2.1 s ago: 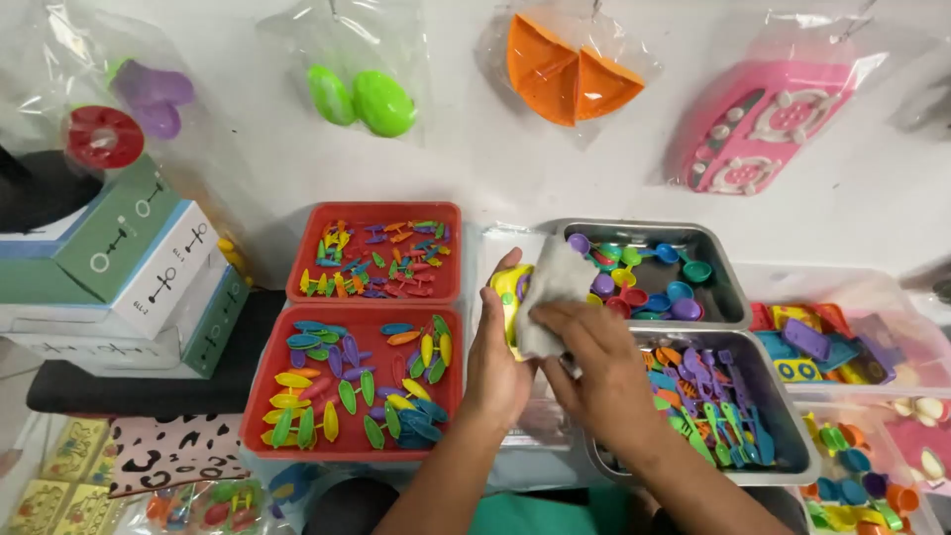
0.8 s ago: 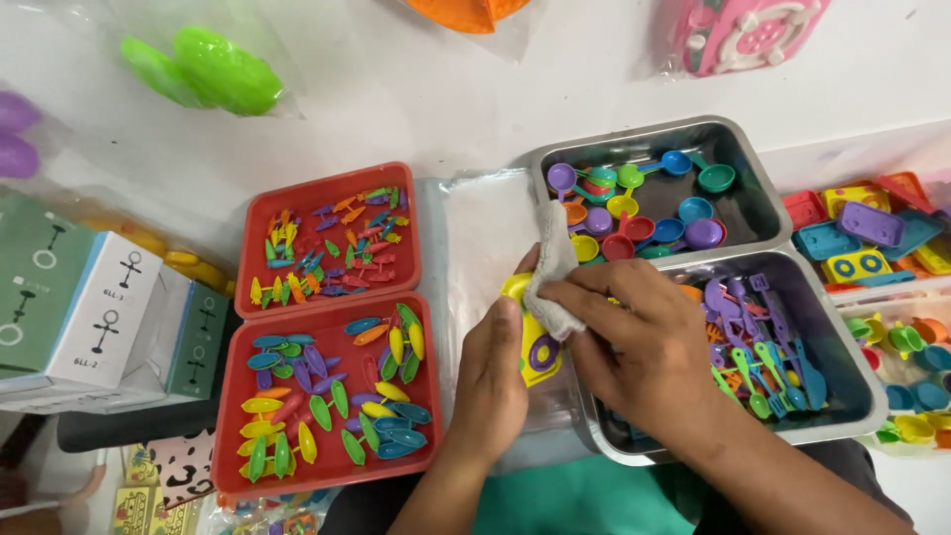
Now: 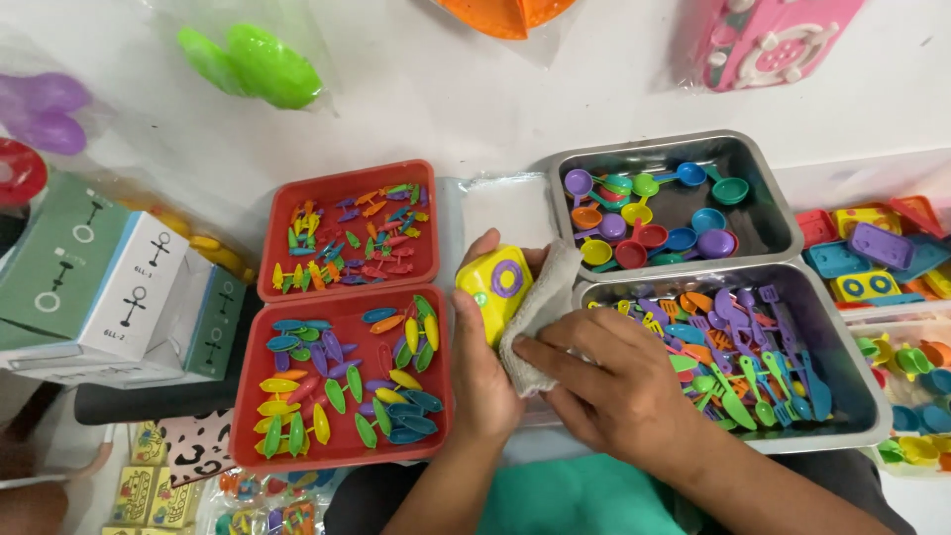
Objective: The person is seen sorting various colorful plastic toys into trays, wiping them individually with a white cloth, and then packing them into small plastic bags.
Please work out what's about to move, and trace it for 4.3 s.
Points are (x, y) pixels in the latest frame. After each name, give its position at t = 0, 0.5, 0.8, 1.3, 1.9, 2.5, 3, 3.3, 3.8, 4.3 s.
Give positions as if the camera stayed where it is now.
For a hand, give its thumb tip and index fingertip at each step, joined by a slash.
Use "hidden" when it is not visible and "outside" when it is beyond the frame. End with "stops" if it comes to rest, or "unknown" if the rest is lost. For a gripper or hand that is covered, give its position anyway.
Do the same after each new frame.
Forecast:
yellow toy stove: (498, 294) (489, 306) (506, 308) (533, 296) (547, 345) (530, 324) (482, 309) (462, 305) (478, 303) (501, 321)
white cloth: (541, 315) (555, 311) (567, 291) (569, 310) (567, 275) (552, 271) (533, 305) (531, 321) (523, 336) (546, 303)
left hand: (456, 299)/(500, 239) (427, 297)/(473, 233) (443, 295)/(493, 234) (476, 313)/(544, 249) (515, 305)/(557, 354) (501, 286)/(547, 257) (422, 280)/(485, 238) (395, 283)/(444, 234) (411, 325)/(472, 255) (454, 313)/(499, 264)
right hand: (542, 382)/(519, 346) (550, 373)/(545, 339) (563, 356)/(550, 321) (545, 387)/(530, 346) (574, 331)/(555, 285) (589, 336)/(551, 288) (562, 380)/(528, 328) (554, 389)/(523, 347) (535, 404)/(502, 371) (557, 360)/(533, 317)

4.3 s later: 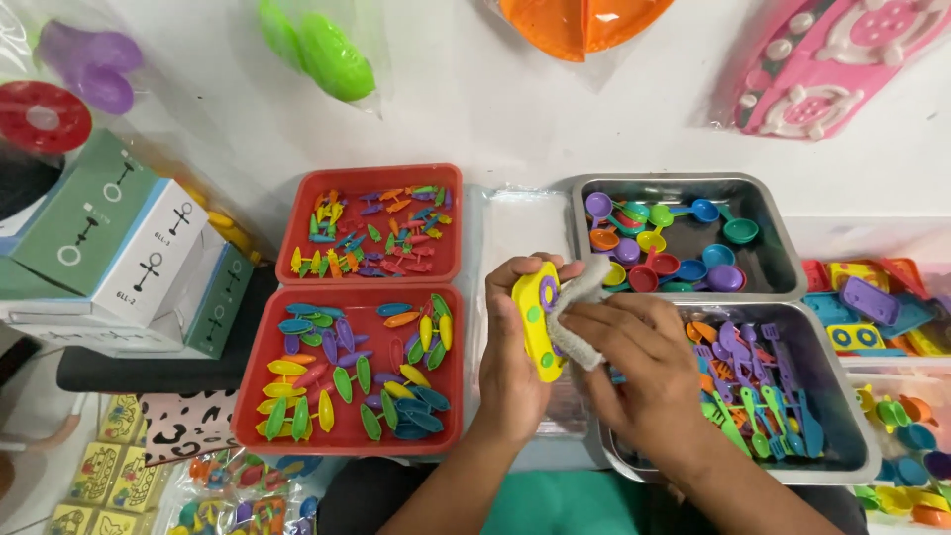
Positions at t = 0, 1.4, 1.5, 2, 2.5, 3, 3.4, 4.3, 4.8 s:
yellow toy stove: (538, 320) (589, 296) (563, 348) (561, 340) (505, 303) (555, 303) (557, 304) (554, 332) (547, 316)
white cloth: (576, 309) (591, 327) (600, 331) (600, 327) (559, 337) (567, 340) (574, 319) (578, 304) (588, 317)
left hand: (494, 306)/(539, 265) (575, 337)/(600, 266) (600, 348)/(613, 285) (565, 297)/(596, 272) (454, 270)/(493, 238) (483, 317)/(574, 271) (515, 287)/(578, 254) (535, 289)/(577, 263) (502, 287)/(555, 245)
right hand: (580, 365)/(564, 320) (595, 363)/(581, 317) (603, 353)/(596, 313) (605, 313)/(589, 296) (574, 386)/(548, 339) (578, 369)/(551, 328) (580, 357)/(559, 322) (598, 343)/(571, 312) (581, 354)/(575, 318)

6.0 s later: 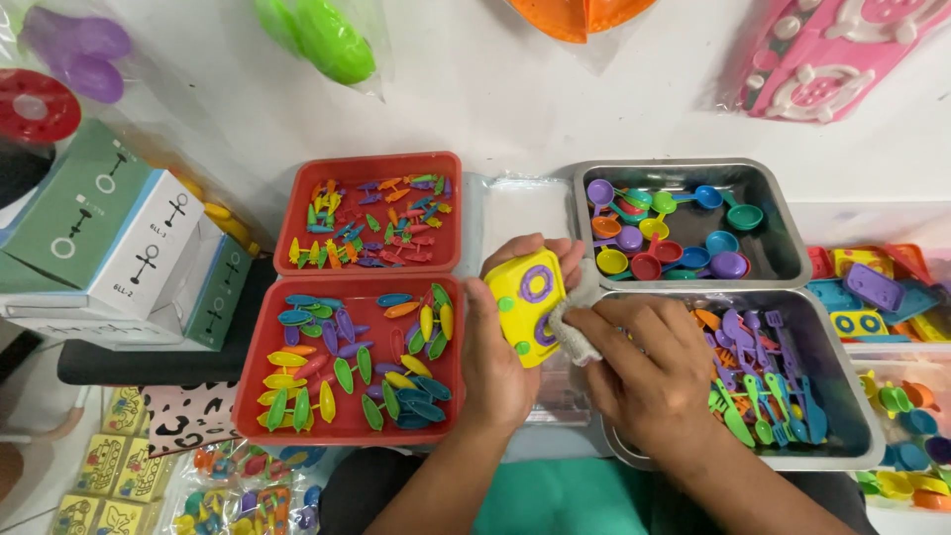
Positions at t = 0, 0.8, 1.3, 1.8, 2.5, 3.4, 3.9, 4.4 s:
yellow toy stove: (528, 306) (575, 330) (563, 305) (519, 298) (574, 335) (551, 321) (549, 320) (555, 328)
white cloth: (575, 325) (594, 331) (572, 327) (555, 338) (611, 329) (579, 314) (591, 330) (579, 291)
left hand: (461, 286)/(532, 239) (538, 297)/(607, 262) (508, 291)/(588, 254) (475, 274)/(524, 226) (546, 285)/(599, 260) (511, 263)/(568, 251) (533, 271)/(576, 265) (541, 280)/(576, 261)
right hand: (583, 351)/(567, 316) (598, 317)/(594, 290) (566, 372)/(548, 334) (554, 386)/(532, 363) (625, 308)/(621, 277) (589, 354)/(555, 310) (592, 334)/(595, 307) (581, 322)/(569, 292)

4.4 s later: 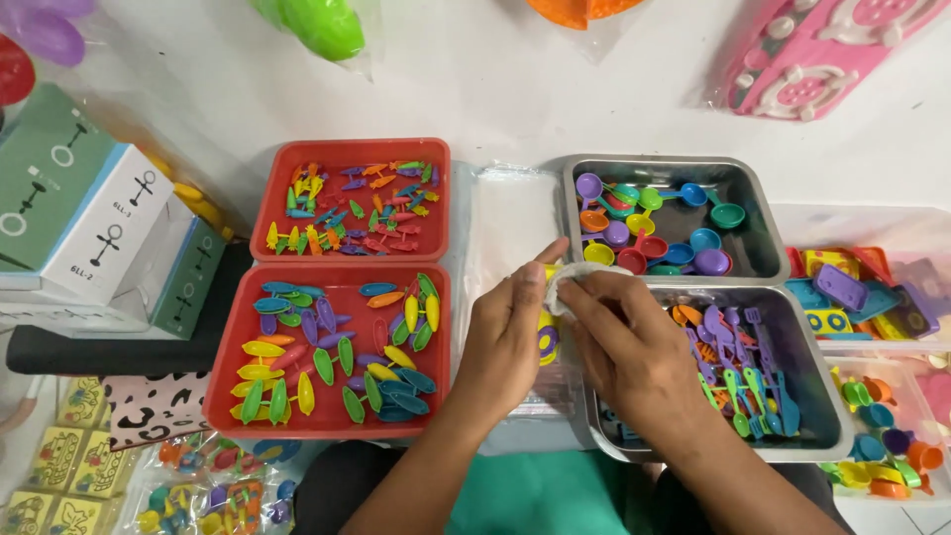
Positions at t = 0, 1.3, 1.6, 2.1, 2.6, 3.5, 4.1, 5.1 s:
yellow toy stove: (547, 322) (547, 292) (537, 285) (500, 288) (490, 292) (506, 295) (574, 323) (547, 298)
white cloth: (572, 285) (578, 317) (560, 307) (548, 311) (564, 299) (541, 338) (593, 341) (609, 299)
left hand: (536, 273)/(569, 255) (522, 272)/(555, 219) (498, 265)/(555, 226) (430, 271)/(490, 210) (420, 260)/(481, 211) (448, 257)/(508, 217) (542, 289)/(604, 260) (546, 277)/(521, 226)
right hand: (573, 317)/(562, 286) (577, 309)/(568, 298) (551, 347)/(541, 320) (544, 359)/(529, 332) (570, 333)/(553, 313) (551, 360)/(538, 343) (594, 286)/(586, 275) (574, 319)/(581, 283)

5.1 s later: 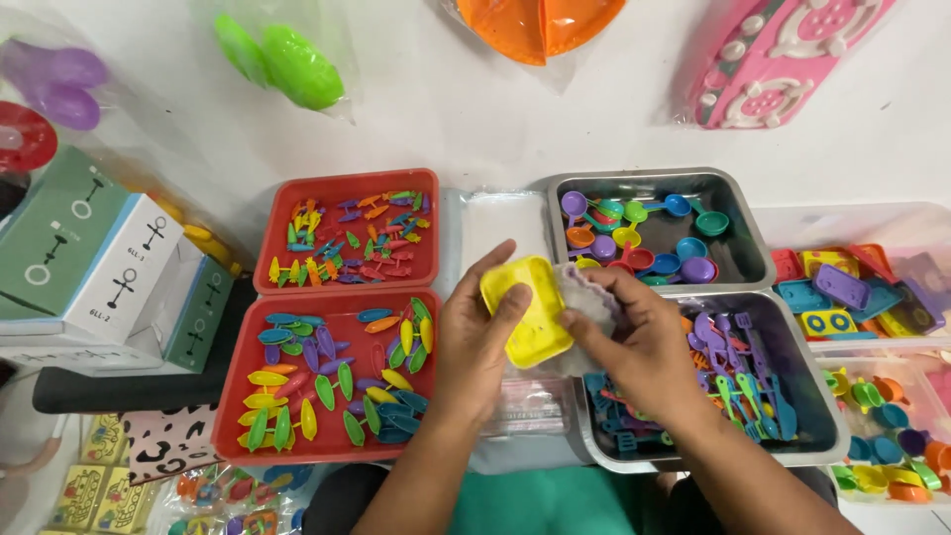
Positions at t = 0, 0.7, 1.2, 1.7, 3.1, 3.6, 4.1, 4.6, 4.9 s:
yellow toy stove: (529, 311) (518, 313) (531, 327) (544, 324) (559, 341) (556, 342) (555, 342) (549, 344) (544, 336)
white cloth: (588, 309) (551, 307) (561, 322) (550, 333) (566, 317) (578, 313) (580, 318) (572, 312) (566, 311)
left hand: (524, 292)/(502, 245) (475, 279)/(550, 264) (488, 283)/(557, 270) (502, 289)/(572, 281) (542, 300)/(582, 268) (506, 293)/(562, 255) (515, 293)/(572, 264) (509, 288)/(572, 268) (519, 287)/(570, 270)
right hand: (557, 330)/(561, 295) (554, 364)/(537, 328) (568, 352)/(557, 324) (551, 373)/(536, 353) (579, 334)/(567, 308) (579, 315)/(565, 301) (587, 338)/(568, 315) (581, 335)/(572, 305) (582, 325)/(572, 296)

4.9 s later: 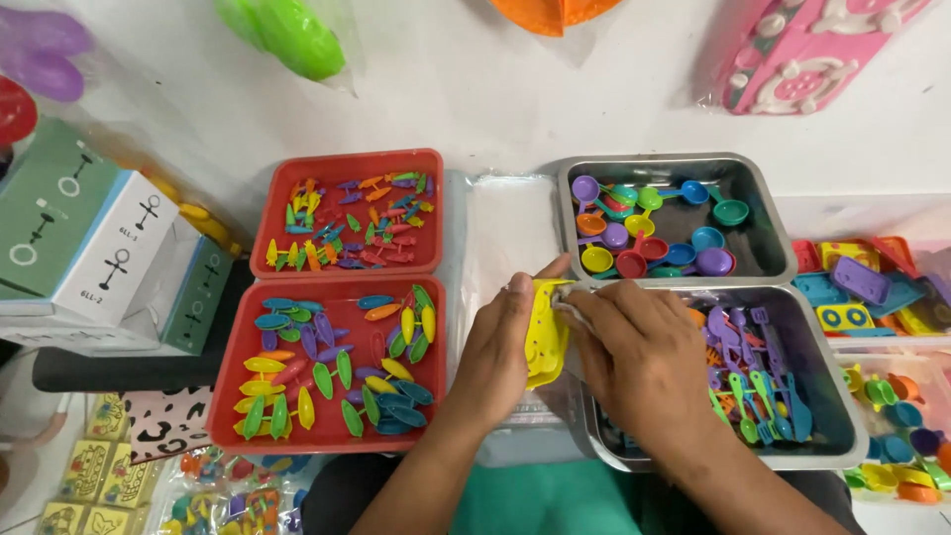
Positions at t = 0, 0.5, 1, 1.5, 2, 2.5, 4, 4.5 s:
yellow toy stove: (545, 333) (538, 327) (533, 314) (533, 312) (534, 320) (545, 324) (512, 306) (534, 321)
white cloth: (569, 306) (560, 324) (546, 338) (541, 346) (591, 368) (554, 356) (540, 335) (551, 327)
left hand: (520, 281)/(574, 263) (494, 276)/(560, 255) (489, 276)/(558, 250) (477, 285)/(548, 246) (481, 291)/(553, 245) (484, 289)/(561, 252) (450, 277)/(521, 238) (493, 276)/(563, 250)
right hand: (586, 321)/(576, 291) (560, 364)/(548, 340) (547, 365)/(534, 344) (539, 383)/(529, 357) (567, 351)/(556, 328) (551, 362)/(540, 355) (553, 360)/(538, 339) (555, 335)/(547, 320)

